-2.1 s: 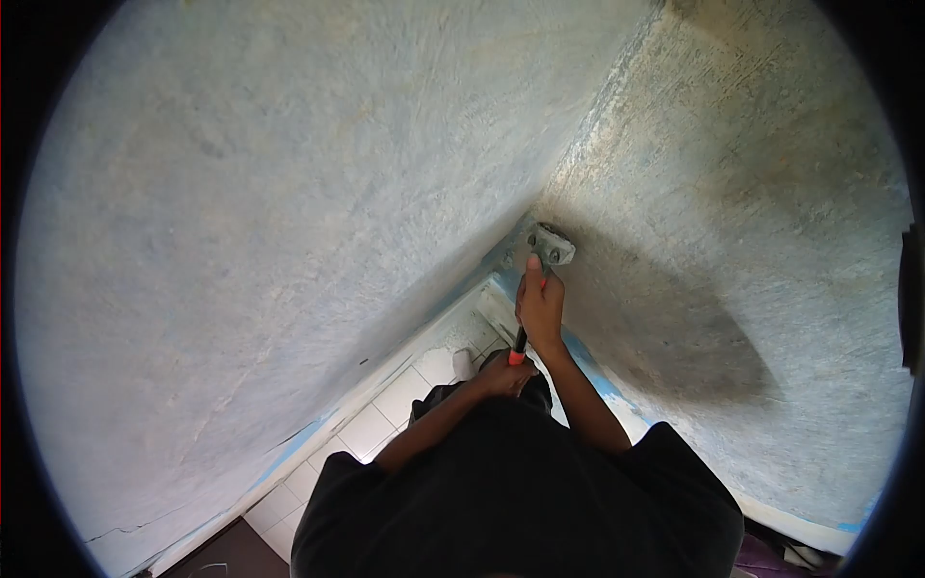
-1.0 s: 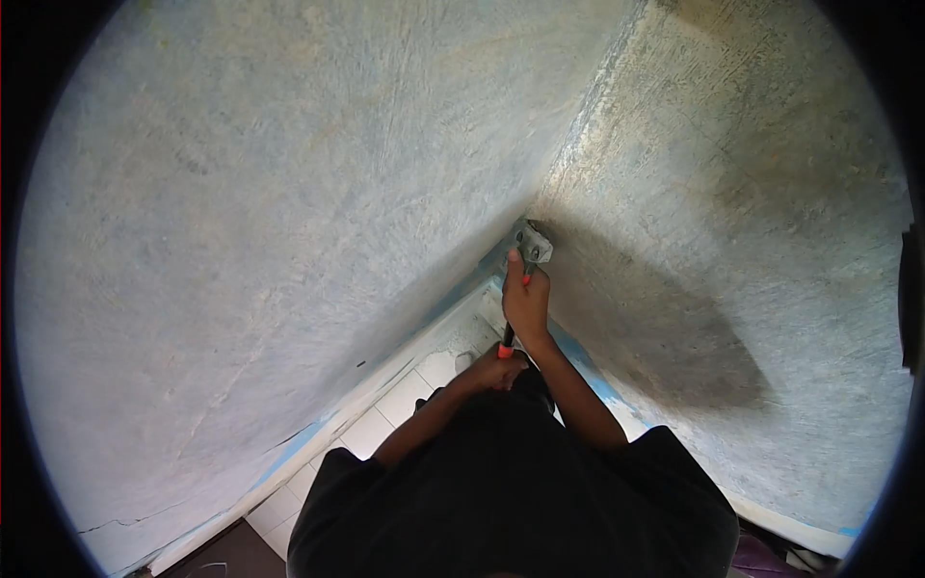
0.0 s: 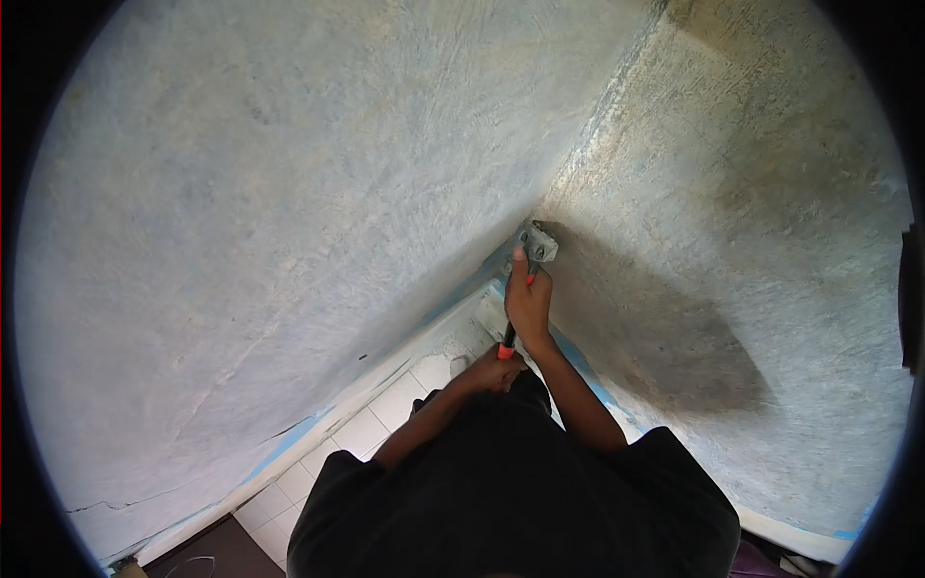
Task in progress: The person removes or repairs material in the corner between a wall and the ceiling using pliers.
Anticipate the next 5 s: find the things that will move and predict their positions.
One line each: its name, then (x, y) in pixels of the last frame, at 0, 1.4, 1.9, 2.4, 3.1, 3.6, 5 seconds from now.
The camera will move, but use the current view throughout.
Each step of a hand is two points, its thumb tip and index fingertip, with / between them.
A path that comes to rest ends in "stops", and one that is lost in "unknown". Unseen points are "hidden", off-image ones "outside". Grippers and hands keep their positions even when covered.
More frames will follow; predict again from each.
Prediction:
metal scraper with black and orange handle: (533, 259) (538, 260) (540, 265) (541, 252) (535, 264) (528, 258) (516, 292)
left hand: (527, 366)/(511, 375) (530, 365)/(514, 377) (525, 363)/(511, 377) (525, 356)/(513, 367) (524, 367)/(509, 378) (522, 369)/(502, 378) (501, 357)/(491, 372)
right hand: (521, 252)/(516, 286) (526, 258)/(521, 295) (525, 261)/(521, 295) (530, 246)/(523, 287) (523, 262)/(523, 294) (526, 261)/(519, 283) (495, 296)/(497, 319)

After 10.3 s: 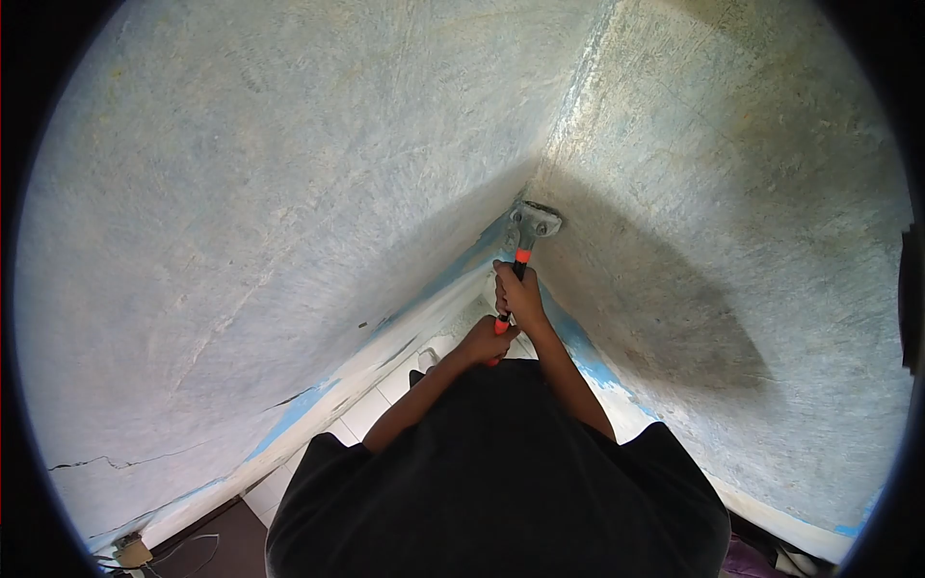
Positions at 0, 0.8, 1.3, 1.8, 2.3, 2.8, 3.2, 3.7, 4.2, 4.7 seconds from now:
left hand: (517, 329)/(504, 345) (515, 326)/(503, 344) (523, 334)/(510, 348) (528, 336)/(514, 354) (522, 330)/(510, 345) (526, 334)/(513, 346) (525, 333)/(512, 347) (531, 331)/(522, 348) stops

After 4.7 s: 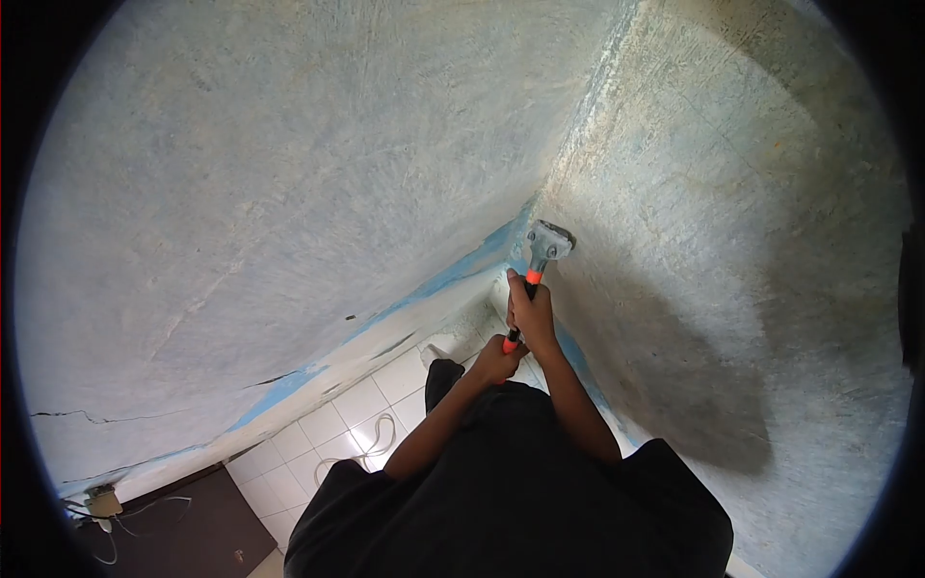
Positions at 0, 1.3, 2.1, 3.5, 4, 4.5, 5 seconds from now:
metal scraper with black and orange handle: (533, 279) (530, 270) (538, 254) (511, 265) (506, 260) (499, 262) (496, 263)
left hand: (528, 344)/(517, 358) (526, 345)/(512, 362) (534, 328)/(521, 346) (498, 341)/(501, 364) (482, 338)/(493, 364) (472, 343)/(484, 366) (470, 348)/(483, 369)
right hand: (510, 269)/(517, 301) (507, 264)/(515, 296) (516, 246)/(527, 282) (537, 249)/(499, 264) (535, 238)/(493, 252) (531, 243)/(486, 258) (525, 242)/(482, 261)

